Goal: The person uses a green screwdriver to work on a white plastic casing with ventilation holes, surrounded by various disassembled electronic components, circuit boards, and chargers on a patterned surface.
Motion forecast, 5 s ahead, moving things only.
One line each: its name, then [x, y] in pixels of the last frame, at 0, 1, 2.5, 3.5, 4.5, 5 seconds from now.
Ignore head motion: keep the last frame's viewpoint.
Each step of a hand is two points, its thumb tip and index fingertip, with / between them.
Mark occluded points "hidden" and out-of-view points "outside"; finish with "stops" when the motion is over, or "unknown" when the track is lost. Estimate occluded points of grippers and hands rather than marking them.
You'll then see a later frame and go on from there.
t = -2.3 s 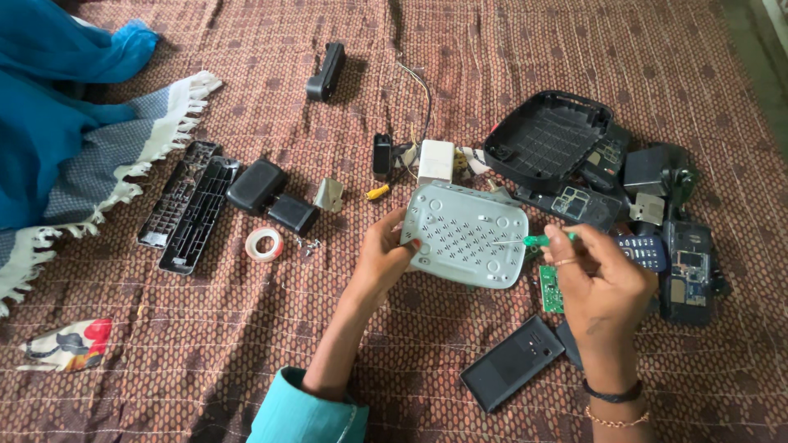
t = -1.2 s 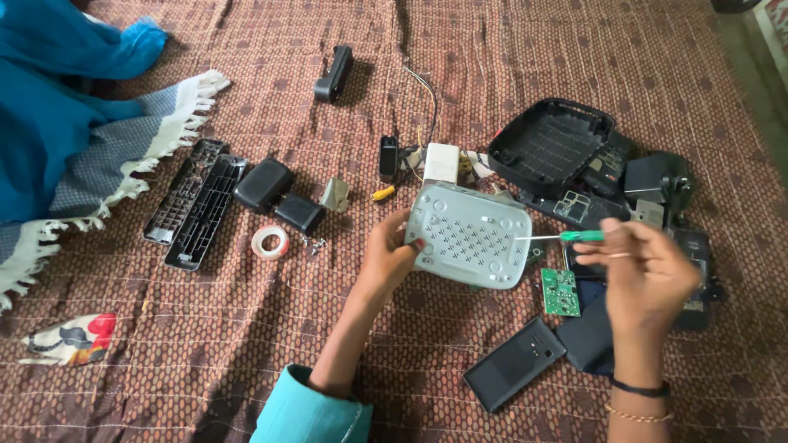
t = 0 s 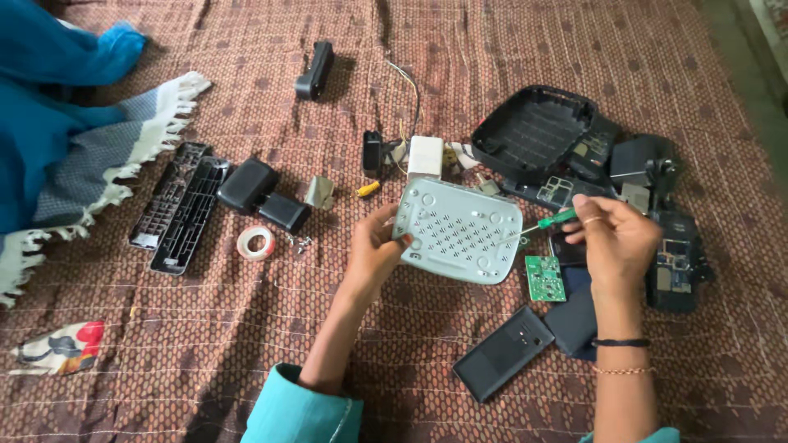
green screwdriver: [542, 224] [534, 224] [535, 234] [531, 231] [514, 237] [509, 239]
right hand: [578, 196]/[575, 199] [561, 210]/[572, 210] [565, 218]/[575, 207] [552, 211]/[566, 211] [535, 229]/[547, 217] [525, 232]/[546, 220]

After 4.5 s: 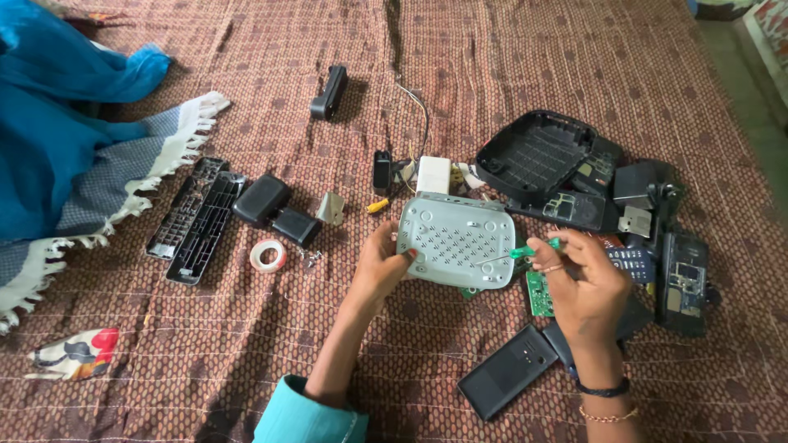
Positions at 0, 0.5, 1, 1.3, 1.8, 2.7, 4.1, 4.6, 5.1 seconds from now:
green screwdriver: [518, 252] [513, 254] [520, 246] [534, 242] [518, 243] [496, 251] [506, 242] [506, 237] [520, 236]
right hand: [538, 245]/[550, 234] [529, 248]/[549, 237] [542, 228]/[548, 225] [570, 226]/[577, 223] [543, 234]/[555, 228] [510, 250]/[520, 240] [534, 233]/[546, 228] [529, 228]/[538, 223] [555, 216]/[552, 217]

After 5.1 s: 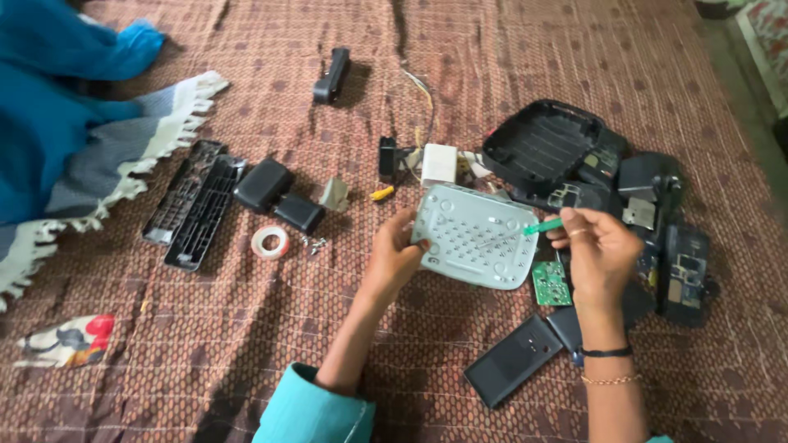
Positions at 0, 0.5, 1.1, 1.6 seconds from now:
green screwdriver: [531, 230] [535, 226] [502, 230] [503, 241]
right hand: [567, 212]/[563, 212] [573, 217]/[577, 216] [529, 231]/[542, 224] [524, 243]/[540, 236]

